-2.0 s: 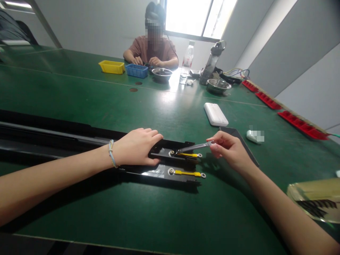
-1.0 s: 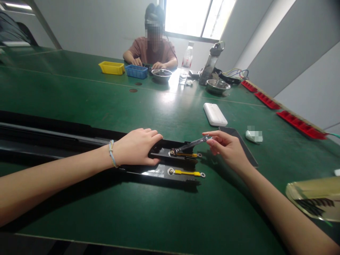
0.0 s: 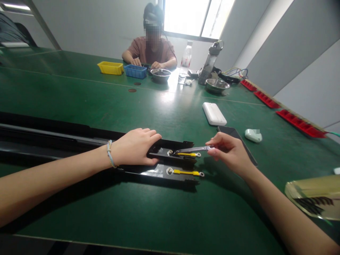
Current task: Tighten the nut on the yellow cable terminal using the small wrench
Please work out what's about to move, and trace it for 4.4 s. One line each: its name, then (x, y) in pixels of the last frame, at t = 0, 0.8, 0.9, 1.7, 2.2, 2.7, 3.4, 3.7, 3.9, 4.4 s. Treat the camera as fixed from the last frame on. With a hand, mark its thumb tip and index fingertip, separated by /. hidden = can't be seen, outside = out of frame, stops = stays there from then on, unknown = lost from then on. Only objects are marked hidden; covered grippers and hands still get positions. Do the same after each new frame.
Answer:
right hand: (203, 151)/(210, 149) (202, 153)/(211, 153) (200, 158)/(211, 157) (204, 144)/(205, 143) (204, 145)/(206, 145) (199, 154)/(209, 151) (203, 146)/(205, 143) (197, 162)/(209, 158) (199, 154)/(209, 153) (204, 144)/(206, 143)

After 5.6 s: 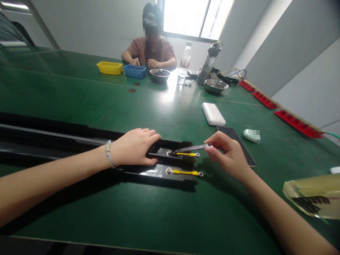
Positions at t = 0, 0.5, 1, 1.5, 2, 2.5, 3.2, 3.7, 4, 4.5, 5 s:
small silver wrench: (193, 148) (192, 145) (191, 157) (191, 145) (193, 147) (192, 152) (190, 145) (191, 153) (191, 153) (191, 145) (192, 146)
right hand: (203, 148)/(207, 148) (204, 142)/(204, 142) (195, 163)/(208, 164) (203, 142)/(203, 142) (203, 145)/(205, 144) (197, 155)/(206, 154) (203, 140)/(202, 141) (196, 158)/(206, 157) (196, 157)/(206, 157) (202, 141)/(202, 141) (203, 144)/(204, 144)

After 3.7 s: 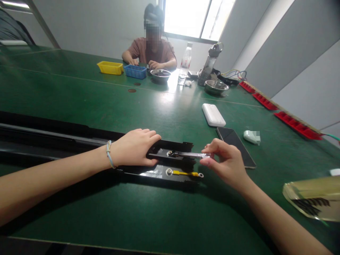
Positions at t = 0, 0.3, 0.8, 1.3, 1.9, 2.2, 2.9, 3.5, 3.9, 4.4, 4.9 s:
small silver wrench: (192, 154) (192, 154) (192, 146) (192, 147) (192, 155) (193, 149) (191, 147) (193, 148) (194, 152) (192, 147) (191, 147)
right hand: (197, 159)/(207, 159) (197, 158)/(207, 158) (203, 142)/(202, 142) (203, 145)/(204, 145) (198, 161)/(209, 158) (199, 152)/(204, 148) (205, 145)/(202, 141) (205, 150)/(200, 144) (203, 160)/(205, 152) (203, 147)/(201, 143) (204, 146)/(200, 143)

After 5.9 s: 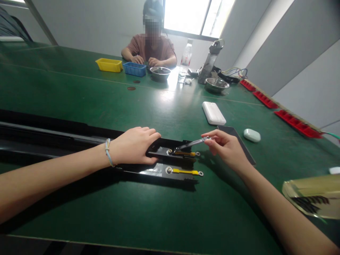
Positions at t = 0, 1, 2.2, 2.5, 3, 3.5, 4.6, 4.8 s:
small silver wrench: (192, 143) (191, 155) (192, 146) (192, 153) (192, 144) (194, 149) (192, 144) (193, 145)
right hand: (203, 141)/(201, 140) (194, 163)/(208, 160) (203, 146)/(204, 144) (199, 160)/(207, 158) (204, 141)/(202, 139) (203, 150)/(209, 150) (204, 142)/(202, 140) (204, 146)/(206, 144)

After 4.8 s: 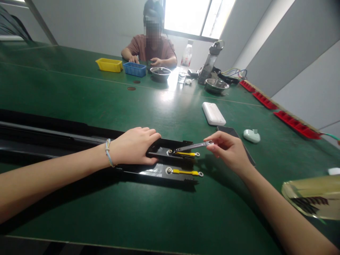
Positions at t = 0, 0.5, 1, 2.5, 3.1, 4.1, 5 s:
small silver wrench: (193, 146) (193, 152) (191, 144) (193, 147) (193, 149) (192, 153) (192, 145)
right hand: (204, 146)/(206, 145) (197, 158)/(207, 157) (203, 140)/(201, 138) (202, 147)/(208, 147) (200, 151)/(208, 151) (198, 158)/(210, 158) (203, 142)/(205, 142)

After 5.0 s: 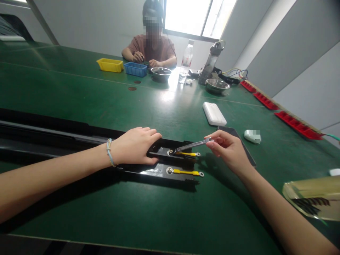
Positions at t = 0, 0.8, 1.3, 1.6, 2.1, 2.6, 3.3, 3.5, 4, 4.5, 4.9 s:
small silver wrench: (193, 145) (194, 148) (192, 144) (194, 151) (194, 147) (193, 145) (194, 146) (192, 144) (194, 147) (194, 153) (193, 146)
right hand: (204, 142)/(206, 142) (201, 149)/(209, 148) (204, 140)/(204, 140) (200, 154)/(210, 153) (202, 146)/(208, 147) (204, 142)/(207, 142) (201, 147)/(207, 145) (202, 140)/(203, 139) (202, 148)/(208, 147) (199, 159)/(209, 155) (202, 145)/(206, 143)

